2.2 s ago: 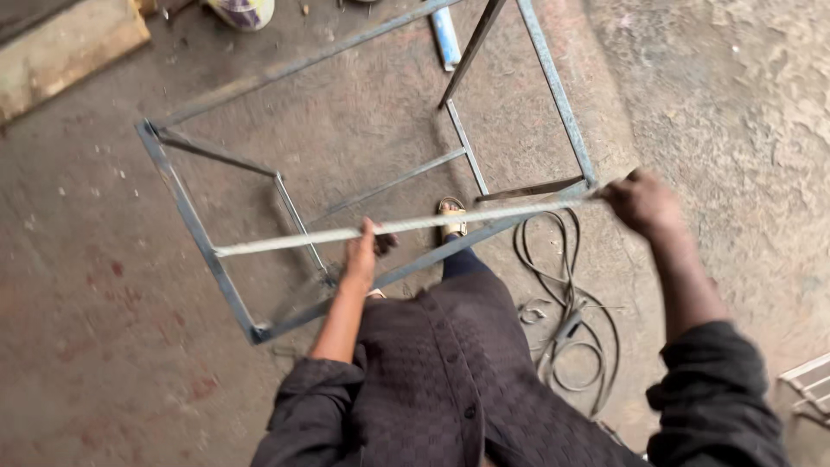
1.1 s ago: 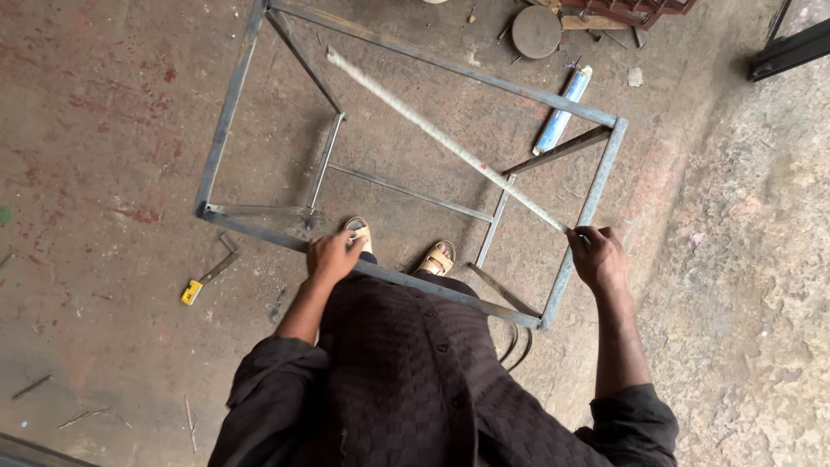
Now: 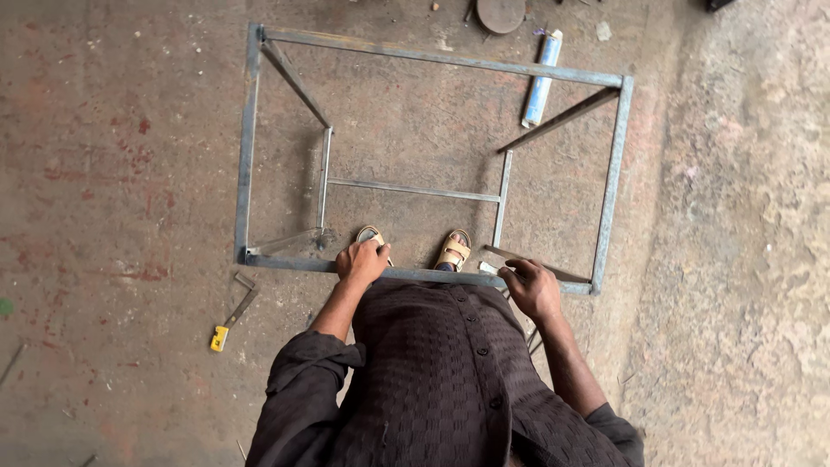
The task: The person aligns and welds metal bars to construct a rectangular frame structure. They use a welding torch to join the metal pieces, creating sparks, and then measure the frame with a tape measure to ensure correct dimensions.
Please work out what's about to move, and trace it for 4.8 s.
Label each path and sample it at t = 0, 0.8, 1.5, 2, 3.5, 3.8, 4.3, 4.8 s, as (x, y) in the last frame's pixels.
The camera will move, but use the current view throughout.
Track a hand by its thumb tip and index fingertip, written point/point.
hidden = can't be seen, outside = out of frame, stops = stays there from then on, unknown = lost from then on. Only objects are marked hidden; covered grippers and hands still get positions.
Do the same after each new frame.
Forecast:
blue and silver tape measure: (511, 275) (507, 274) (482, 254) (512, 256) (500, 299) (527, 369) (517, 319) (516, 328)
left hand: (388, 247)/(377, 252) (396, 237)/(382, 240) (458, 235)/(447, 245) (360, 237)/(348, 246) (496, 252)/(493, 243) (503, 143)/(501, 139) (528, 196)/(511, 195) (518, 186)/(510, 195)
right hand: (500, 270)/(508, 264) (499, 266)/(505, 263) (469, 247)/(480, 232) (493, 242)/(511, 239) (491, 298)/(518, 268) (512, 362)/(521, 351) (510, 314)/(518, 309) (508, 323)/(514, 319)

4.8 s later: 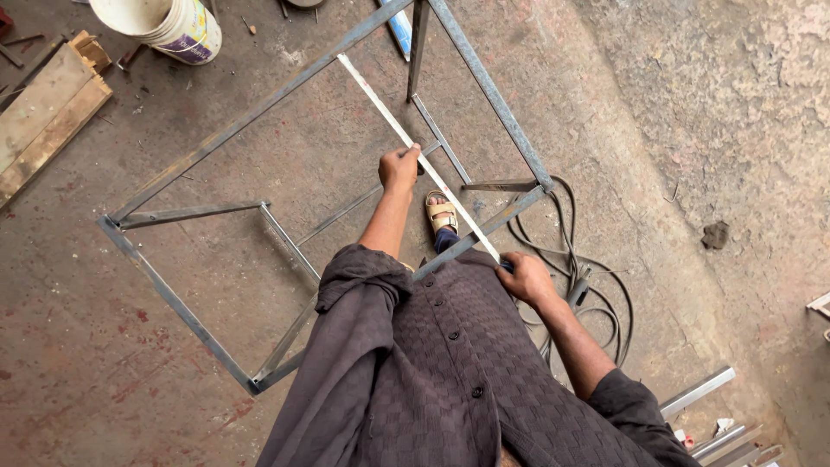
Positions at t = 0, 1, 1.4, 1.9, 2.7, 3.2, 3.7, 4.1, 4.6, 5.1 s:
blue and silver tape measure: (507, 266) (504, 266) (504, 268) (473, 241) (330, 285) (321, 281) (264, 392) (254, 438) (283, 449) (333, 424)
left hand: (418, 145)/(419, 156) (412, 145)/(413, 155) (413, 147)/(414, 155) (417, 173)/(419, 181) (313, 268)/(324, 265) (304, 262)/(318, 260) (243, 375)/(257, 371) (229, 425)/(253, 420) (277, 439)/(285, 420) (328, 424)/(337, 399)
right hand: (497, 268)/(502, 258) (496, 269)/(499, 261) (496, 273)/(499, 264) (464, 248)/(466, 228) (427, 246)/(432, 208) (416, 265)/(429, 229) (390, 319)/(395, 284) (386, 337)/(391, 306) (387, 411)/(395, 378) (438, 404)/(443, 373)

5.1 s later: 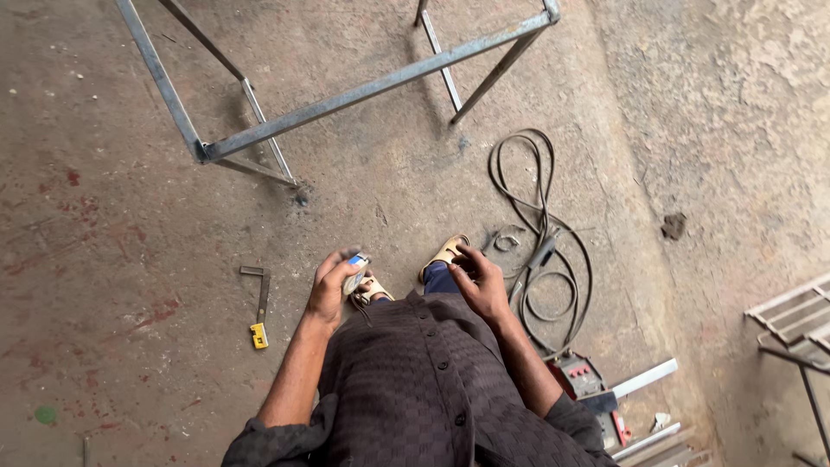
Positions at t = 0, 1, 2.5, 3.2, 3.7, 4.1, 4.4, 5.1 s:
blue and silver tape measure: (355, 270) (558, 157) (545, 3) (565, 90) (662, 148) (717, 162) (693, 164) (681, 116)
left hand: (353, 266)/(360, 251) (562, 156)/(563, 150) outside (550, 94)/(546, 91) (656, 152)/(646, 151) (722, 175)/(705, 177) (696, 169)/(687, 173) (692, 120)/(692, 120)
right hand: (453, 266)/(458, 245) (609, 184)/(613, 170) outside outside (556, 39)/(539, 44) (577, 135)/(565, 144) (612, 177)/(603, 189) (649, 204)/(647, 212)

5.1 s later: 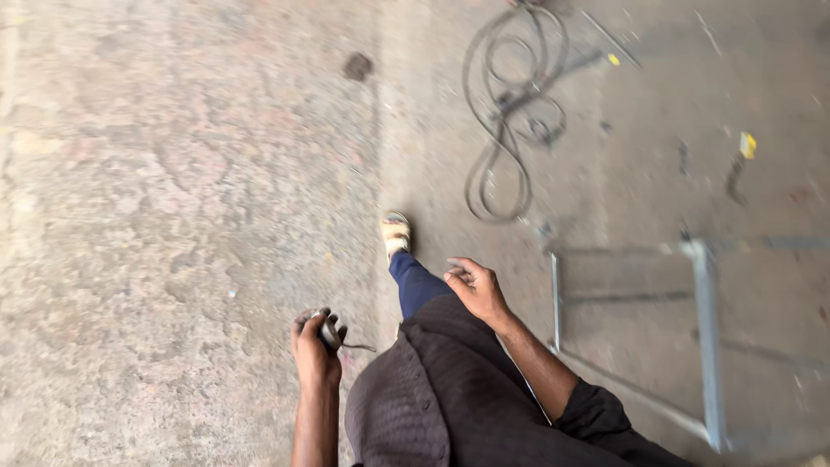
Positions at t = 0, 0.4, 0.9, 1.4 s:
blue and silver tape measure: (328, 333) (368, 336) (324, 244) (263, 73)
left hand: (319, 317)/(313, 312) (359, 326)/(353, 321) (308, 229)/(321, 224) (267, 52)/(277, 60)
right hand: (448, 275)/(449, 260) (445, 235)/(440, 223) (414, 179)/(413, 162) (361, 148)/(378, 145)

